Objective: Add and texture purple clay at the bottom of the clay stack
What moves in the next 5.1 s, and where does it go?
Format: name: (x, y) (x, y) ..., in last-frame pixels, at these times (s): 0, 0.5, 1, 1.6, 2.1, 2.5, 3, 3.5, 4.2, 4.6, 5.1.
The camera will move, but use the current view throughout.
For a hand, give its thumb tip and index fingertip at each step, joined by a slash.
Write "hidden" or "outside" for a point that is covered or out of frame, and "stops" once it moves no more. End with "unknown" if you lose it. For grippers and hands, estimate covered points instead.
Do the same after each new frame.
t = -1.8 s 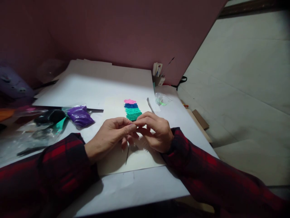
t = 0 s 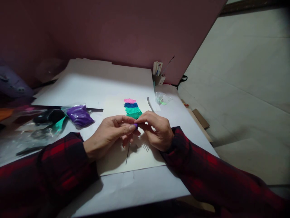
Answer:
small purple clay ball: (135, 126) (133, 123) (135, 123) (131, 123) (130, 125) (133, 124) (130, 124) (131, 126) (132, 124) (129, 126) (125, 124)
left hand: (138, 126)/(137, 124) (135, 124)/(134, 122) (136, 123)/(139, 127) (136, 126)/(136, 122) (136, 126)/(133, 127) (138, 123)/(136, 123) (136, 126)/(136, 123) (136, 127)/(134, 127) (133, 122)/(134, 119) (133, 126)/(132, 124) (136, 125)/(130, 125)
right hand: (141, 124)/(135, 126) (139, 122)/(136, 124) (139, 124)/(137, 124) (142, 123)/(135, 123) (138, 125)/(135, 126) (138, 125)/(136, 125) (139, 127)/(134, 128) (139, 127)/(134, 128) (145, 117)/(142, 116) stops

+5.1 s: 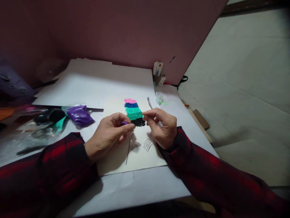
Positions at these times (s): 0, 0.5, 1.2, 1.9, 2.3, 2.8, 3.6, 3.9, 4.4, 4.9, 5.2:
small purple clay ball: (125, 124) (128, 123) (131, 125) (132, 129) (132, 126) (128, 123) (130, 125) (132, 125) (134, 125) (130, 127) (133, 124)
left hand: (136, 125)/(130, 124) (134, 124)/(133, 122) (134, 121)/(136, 123) (137, 129)/(136, 126) (135, 123)/(134, 123) (135, 125)/(135, 123) (139, 131)/(137, 123) (136, 127)/(137, 126) (136, 123)/(139, 121) (138, 130)/(134, 130) (138, 124)/(138, 124)
right hand: (145, 117)/(142, 116) (145, 117)/(142, 116) (144, 118)/(141, 118) (143, 119)/(140, 119) (143, 120)/(140, 119) (144, 120)/(140, 119) (143, 121)/(140, 121) (142, 121)/(139, 122) (141, 123)/(138, 124) (142, 125)/(138, 126) (141, 126)/(137, 127)

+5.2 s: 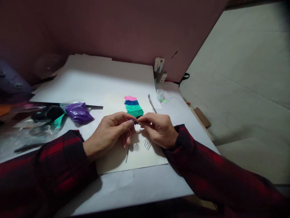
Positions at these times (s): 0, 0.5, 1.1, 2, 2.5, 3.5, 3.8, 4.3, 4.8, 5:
small purple clay ball: (133, 121) (131, 122) (128, 122) (131, 121) (129, 123) (133, 121) (133, 122) (133, 128) stops
left hand: (138, 122)/(138, 121) (137, 121)/(133, 129) (136, 124)/(136, 122) (135, 121)/(137, 121) (136, 124)/(135, 123) (136, 116)/(139, 123) (137, 123)/(138, 122) (140, 133)/(135, 128) (139, 127)/(141, 124) (140, 131)/(137, 125)

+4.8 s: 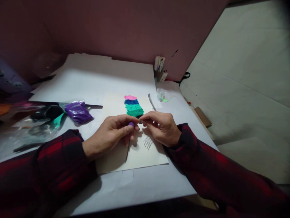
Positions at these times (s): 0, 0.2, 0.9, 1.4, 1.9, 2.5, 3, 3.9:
small purple clay ball: (131, 125) (131, 126) (134, 128) (137, 129) (136, 128) (135, 126) hidden hidden
left hand: (139, 127)/(140, 123) (139, 130)/(136, 124) (140, 124)/(134, 131) (141, 130)/(138, 129) (139, 125)/(141, 126) (140, 128)/(141, 128) (141, 127)/(138, 130) (139, 124)/(140, 126)
right hand: (145, 122)/(140, 123) (144, 122)/(140, 123) (146, 123)/(141, 123) (145, 122)/(141, 123) (145, 123)/(141, 124) (145, 126)/(141, 125) (145, 127)/(141, 127) (144, 128)/(140, 128)

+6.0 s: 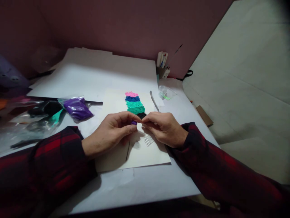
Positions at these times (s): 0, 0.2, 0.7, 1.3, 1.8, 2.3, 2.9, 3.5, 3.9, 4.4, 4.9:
small purple clay ball: (134, 123) (135, 123) (135, 123) (135, 128) (135, 127) (136, 127) (136, 127) (136, 129) (137, 126) (138, 126) (134, 119)
left hand: (139, 127)/(141, 123) (138, 126)/(143, 122) (141, 124)/(140, 126) (141, 131)/(143, 126) (140, 131)/(143, 125) (140, 131)/(143, 126) (142, 131)/(140, 126) (143, 135)/(137, 129) (140, 127)/(143, 124) (140, 128)/(145, 125) (137, 117)/(138, 116)

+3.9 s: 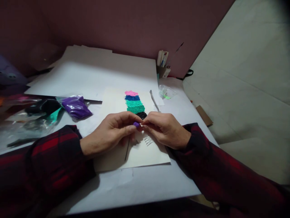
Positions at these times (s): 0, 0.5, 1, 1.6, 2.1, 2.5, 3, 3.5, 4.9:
small purple clay ball: (136, 125) (138, 126) (133, 119) (129, 118) (132, 118) (129, 115) (128, 113) (127, 113) (134, 120)
metal fork: (149, 140) (149, 140) (149, 140) (149, 140) (149, 140) (149, 140) (159, 147) (160, 120) (157, 92)
left hand: (140, 127)/(143, 123) (139, 128)/(145, 124) (137, 117)/(138, 115) (138, 122)/(134, 114) (140, 122)/(134, 117) (137, 119)/(135, 114) (134, 116)/(132, 116) (131, 115)/(130, 114) (132, 123)/(135, 119)
right hand: (144, 127)/(143, 127) (145, 126)/(143, 127) (144, 127)/(143, 127) (154, 110)/(152, 112) (155, 108)/(152, 112) (169, 131)/(161, 129) (172, 133)/(169, 134) (165, 118)/(168, 119) (160, 102)/(157, 107)

